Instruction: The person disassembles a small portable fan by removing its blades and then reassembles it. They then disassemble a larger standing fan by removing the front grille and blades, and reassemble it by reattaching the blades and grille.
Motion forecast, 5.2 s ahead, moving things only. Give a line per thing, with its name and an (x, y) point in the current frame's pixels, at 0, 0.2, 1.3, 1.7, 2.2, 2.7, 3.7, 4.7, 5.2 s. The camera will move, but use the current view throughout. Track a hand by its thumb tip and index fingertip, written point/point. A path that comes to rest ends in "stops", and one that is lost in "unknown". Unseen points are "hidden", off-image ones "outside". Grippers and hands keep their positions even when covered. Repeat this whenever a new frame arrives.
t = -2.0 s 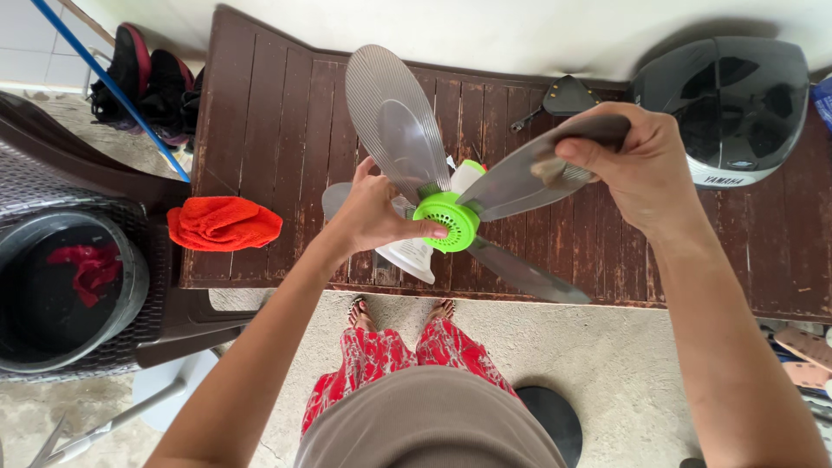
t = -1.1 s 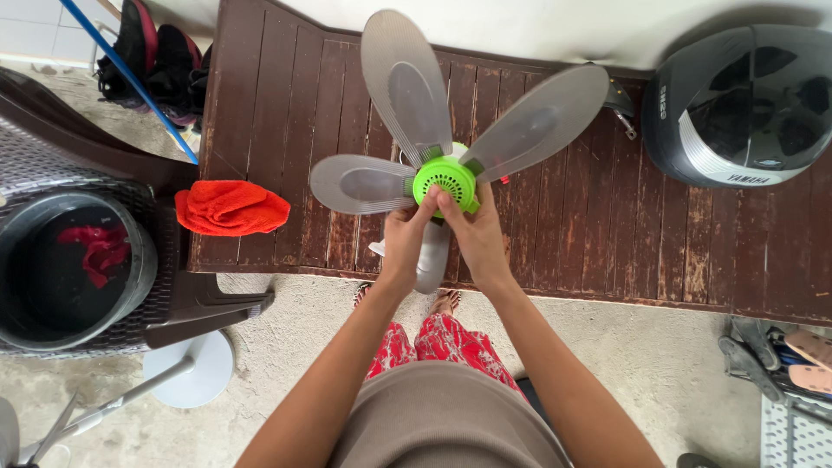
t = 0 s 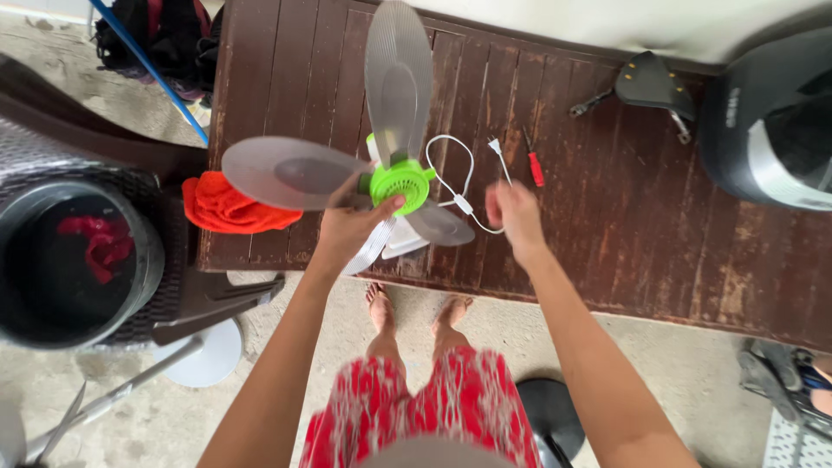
small green and white clip fan: (398, 189) (387, 189) (404, 203) (444, 218) (459, 221) (460, 236) (469, 253) (472, 178) (510, 141)
translucent gray fan blade: hidden hidden (546, 222) (586, 196) (607, 196) (619, 226) (599, 273) hidden hidden
left hand: (400, 203)/(385, 170) (388, 200)/(376, 170) (403, 212)/(400, 192) (440, 227)/(432, 196) (456, 233)/(449, 201) (456, 249)/(448, 206) (468, 267)/(454, 214) (415, 176)/(451, 175) (416, 288)/(398, 279)
right hand: (496, 188)/(487, 195) (455, 246)/(452, 248) (526, 241)/(530, 234) (547, 215)/(557, 205) (566, 217)/(570, 207) (608, 245)/(593, 217) (609, 274)/(597, 245) (478, 220)/(477, 201) (511, 185)/(512, 197)

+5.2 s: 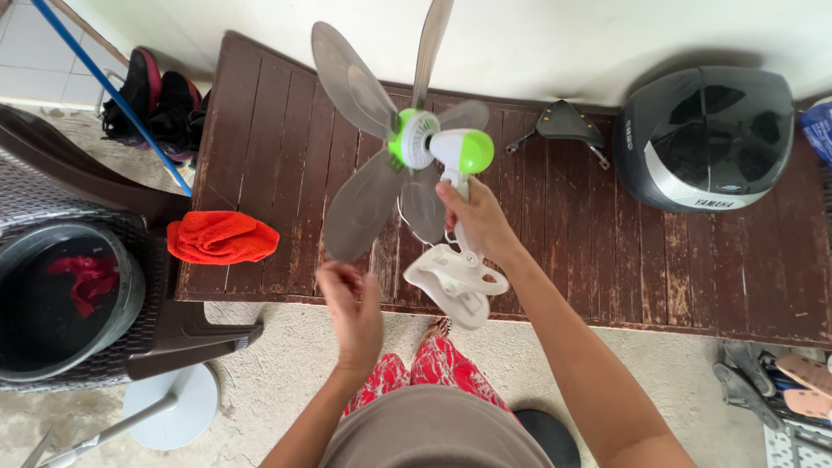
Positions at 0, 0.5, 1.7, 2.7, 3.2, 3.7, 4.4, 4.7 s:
small green and white clip fan: (435, 153) (434, 131) (357, 158) (354, 178) (419, 176) (345, 122) (391, 172) (421, 181)
left hand: (372, 278)/(357, 270) (429, 276)/(439, 226) (394, 169)/(395, 163) (360, 177)/(376, 173) (407, 174)/(438, 174) (318, 117)/(369, 102) (387, 172)/(434, 187) (405, 177)/(443, 182)
right hand: (440, 186)/(446, 199) (429, 174)/(430, 170) (437, 202)/(412, 227) (416, 243)/(414, 243) (433, 165)/(444, 164) (471, 241)/(463, 237) (422, 185)/(431, 182) (436, 173)/(452, 183)

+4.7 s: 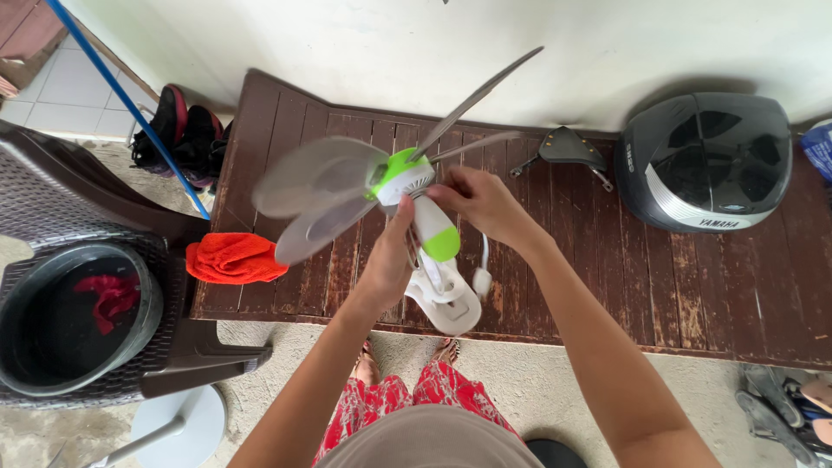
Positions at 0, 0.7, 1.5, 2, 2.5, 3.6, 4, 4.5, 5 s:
small green and white clip fan: (419, 202) (389, 143) (428, 210) (440, 200) (442, 183) (458, 221) (486, 240) (544, 248) (663, 287)
left hand: (403, 198)/(439, 202) (367, 142)/(409, 130) (413, 206)/(441, 212) (423, 192)/(450, 198) (411, 168)/(450, 177) (453, 224)/(465, 237) (492, 254)/(481, 261) (550, 251)/(535, 258) (642, 280)/(623, 246)
right hand: (433, 194)/(449, 203) (455, 243)/(442, 244) (429, 197)/(438, 189) (475, 224)/(466, 217) (509, 254)/(496, 249) (470, 230)/(484, 229) (505, 228)/(483, 243) (535, 270)/(537, 261) (663, 291)/(644, 285)

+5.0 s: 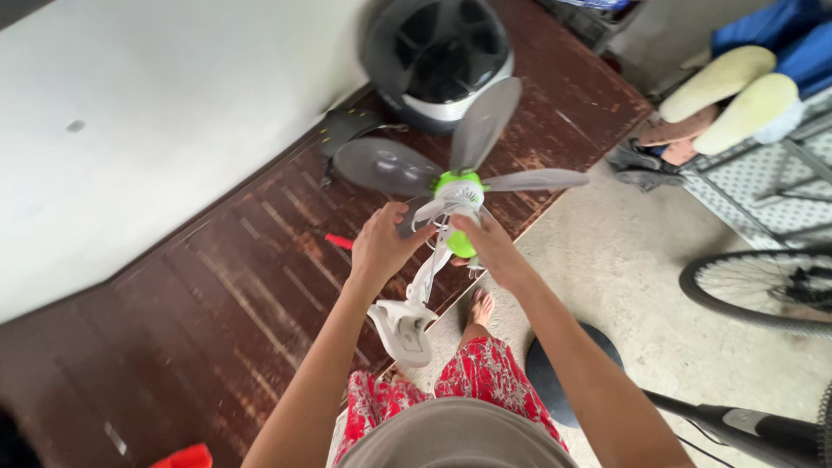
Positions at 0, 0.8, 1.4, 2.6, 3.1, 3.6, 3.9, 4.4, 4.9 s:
small green and white clip fan: (456, 214) (563, 113) (551, 82) (566, 97) stops
left hand: (434, 228)/(406, 208) (523, 168)/(507, 149) (502, 149)/(500, 120) (513, 175)/(508, 137) (522, 237)/(530, 187) (572, 350)/(598, 304) (629, 429)/(648, 386) (800, 330)/(780, 308) (816, 160)/(812, 171)
right hand: (457, 219)/(450, 217) (554, 127)/(546, 143) (544, 94)/(538, 106) (559, 135)/(568, 139) (541, 218)/(571, 190) (593, 339)/(640, 331) (687, 465)/(686, 443) outside outside

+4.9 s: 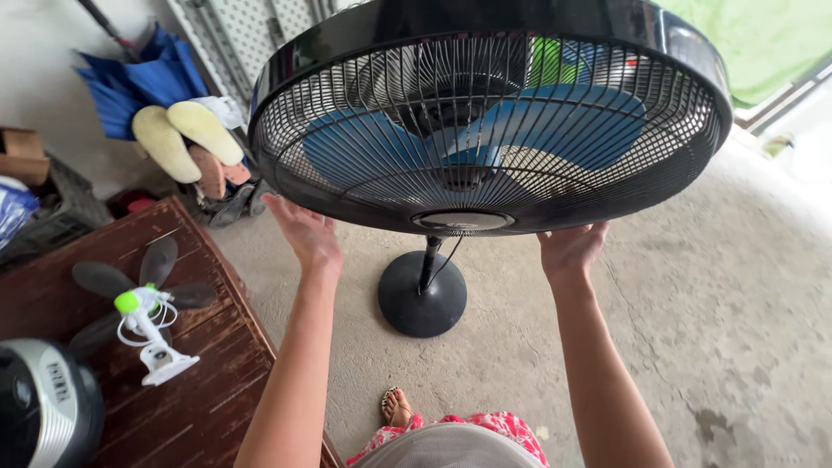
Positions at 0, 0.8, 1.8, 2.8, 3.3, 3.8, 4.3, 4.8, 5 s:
round black front fan grille: (481, 143) (493, 159) (459, 148) (484, 140) (480, 131) (485, 136) (466, 132) (442, 128) (413, 123)
left hand: (266, 199)/(286, 188) (256, 209)/(275, 180) (270, 183)/(297, 161) (350, 207)/(236, 163) (329, 192)/(245, 139) (335, 204)/(244, 159) (320, 200)/(234, 158) (284, 198)/(232, 166) (260, 202)/(238, 182)
right hand: (609, 215)/(572, 193) (502, 225)/(476, 212) (610, 193)/(588, 182) (514, 237)/(476, 223) (529, 225)/(478, 215) (532, 227)/(476, 220) (528, 228)/(483, 225) (610, 202)/(570, 181) (596, 193)/(559, 176)

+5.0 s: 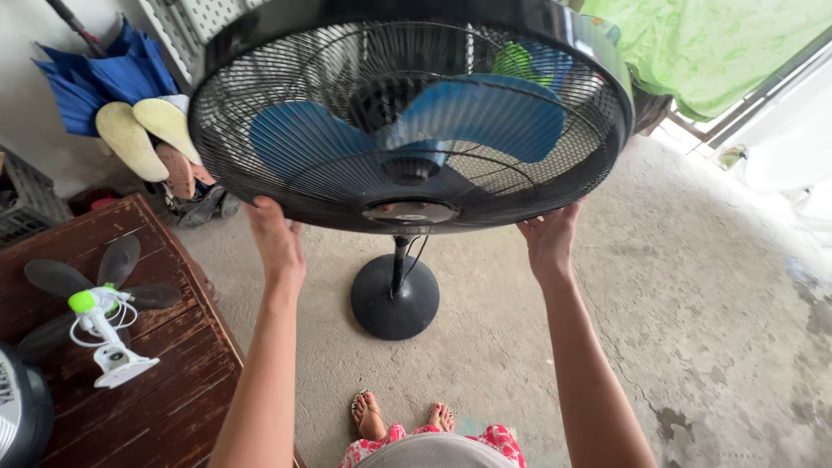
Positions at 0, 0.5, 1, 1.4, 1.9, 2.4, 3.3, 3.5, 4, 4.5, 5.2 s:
round black front fan grille: (411, 133) (415, 140) (405, 132) (374, 228) (337, 403) outside outside outside hidden outside outside
left hand: (263, 201)/(242, 185) (263, 218)/(246, 195) (224, 216)/(230, 204) (193, 283)/(254, 264) outside/(204, 433) outside outside outside unknown
right hand: (583, 197)/(549, 182) (584, 203)/(553, 180) (578, 182)/(546, 157) (528, 201)/(491, 201) (434, 303)/(427, 311) (367, 402)/(349, 379) outside outside outside outside outside

